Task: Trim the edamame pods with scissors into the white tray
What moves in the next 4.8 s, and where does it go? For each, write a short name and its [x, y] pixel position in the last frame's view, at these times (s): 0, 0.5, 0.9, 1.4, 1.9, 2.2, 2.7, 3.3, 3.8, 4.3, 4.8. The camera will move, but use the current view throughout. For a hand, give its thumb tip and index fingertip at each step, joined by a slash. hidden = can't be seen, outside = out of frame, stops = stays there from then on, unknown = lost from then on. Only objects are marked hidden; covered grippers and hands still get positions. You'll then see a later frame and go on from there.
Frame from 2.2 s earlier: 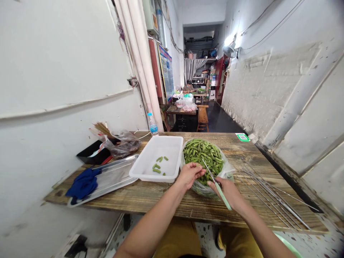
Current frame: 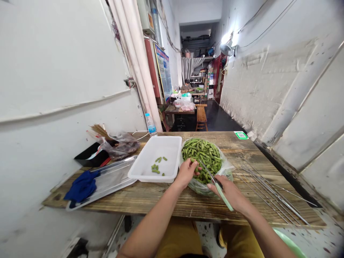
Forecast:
left hand: [199, 163]/[199, 165] [203, 168]/[201, 174] [203, 168]/[198, 176] [193, 165]/[196, 165] [197, 166]/[198, 168] [200, 168]/[198, 174] [194, 168]/[196, 169] [203, 175]/[201, 173] [203, 169]/[202, 168] [204, 172]/[203, 170] [203, 166]/[199, 166]

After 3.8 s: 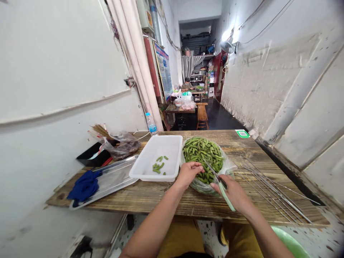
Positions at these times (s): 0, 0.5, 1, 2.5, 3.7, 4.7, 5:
left hand: [204, 168]/[203, 167] [206, 171]/[204, 169] [204, 165]/[200, 165] [196, 157]/[197, 158] [201, 164]/[196, 162] [189, 152]/[190, 153] [194, 150]/[194, 153]
right hand: [213, 183]/[215, 181] [211, 183]/[217, 189] [213, 182]/[215, 184] [212, 181]/[217, 185] [207, 180]/[213, 186] [207, 180]/[213, 185] [211, 181]/[217, 187]

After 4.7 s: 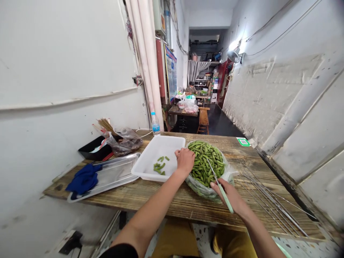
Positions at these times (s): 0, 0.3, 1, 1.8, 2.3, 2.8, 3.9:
scissors with mint-green handles: [218, 183] [221, 186] [217, 184] [218, 185] [218, 185] [218, 188] [225, 185]
left hand: [193, 155]/[194, 156] [198, 153]/[198, 156] [208, 168]/[205, 172] [205, 166]/[199, 168] [206, 170]/[206, 168] [207, 173]/[207, 177] [214, 166]/[214, 172]
right hand: [211, 184]/[216, 190] [215, 185]/[220, 192] [209, 184]/[215, 191] [211, 186]/[215, 189] [211, 186]/[215, 190] [212, 188]/[215, 192] [220, 185]/[223, 188]

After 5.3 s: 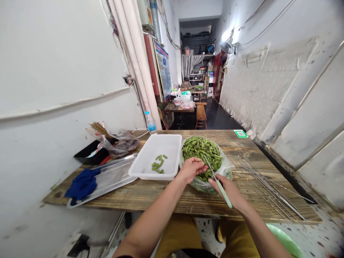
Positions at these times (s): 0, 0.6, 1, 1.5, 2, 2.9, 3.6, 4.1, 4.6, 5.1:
green edamame pod: [205, 165] [178, 154] hidden hidden hidden hidden hidden hidden hidden hidden
green edamame pod: hidden hidden hidden [197, 157] [202, 166] [202, 165] hidden hidden hidden hidden
left hand: [206, 162]/[201, 162] [181, 156]/[182, 152] [190, 148]/[187, 150] [198, 159]/[199, 156] [203, 168]/[206, 166] [201, 163]/[197, 163] [179, 157]/[180, 150] [198, 154]/[199, 154] [206, 165]/[206, 169] [198, 160]/[198, 159]

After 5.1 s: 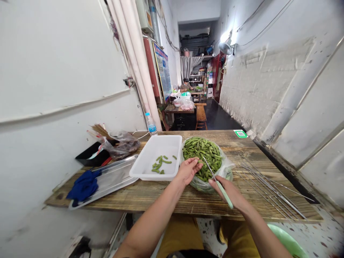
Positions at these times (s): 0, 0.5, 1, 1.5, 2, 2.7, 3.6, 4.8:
green edamame pod: hidden hidden hidden [200, 157] [204, 169] [200, 166] hidden hidden
left hand: [198, 160]/[198, 159] [199, 163]/[199, 163] [187, 153]/[189, 154] [202, 155]/[203, 157] [207, 165]/[203, 168] [202, 161]/[197, 163] [182, 158]/[181, 156] [203, 170]/[205, 172]

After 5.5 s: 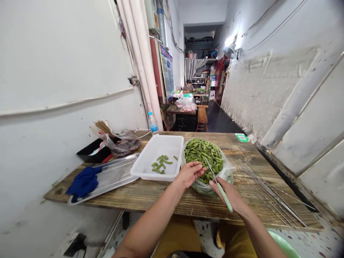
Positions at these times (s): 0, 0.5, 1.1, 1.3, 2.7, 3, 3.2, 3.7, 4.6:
scissors with mint-green handles: [217, 182] [215, 184] [222, 182] [223, 183] [219, 183] [218, 184] [217, 184] [215, 185] [224, 183]
left hand: [204, 165]/[201, 164] [206, 169]/[202, 170] [201, 166]/[202, 168] [210, 169]/[209, 168] [205, 164]/[202, 165] [206, 169]/[207, 164] [206, 170]/[206, 168] [207, 172]/[207, 175] [210, 175]/[211, 173]
right hand: [209, 182]/[213, 188] [208, 184]/[215, 193] [214, 183]/[217, 188] [214, 183]/[217, 188] [212, 184]/[216, 190] [210, 184]/[215, 189] [210, 184]/[214, 189] [209, 186]/[214, 190] [216, 182]/[221, 188]

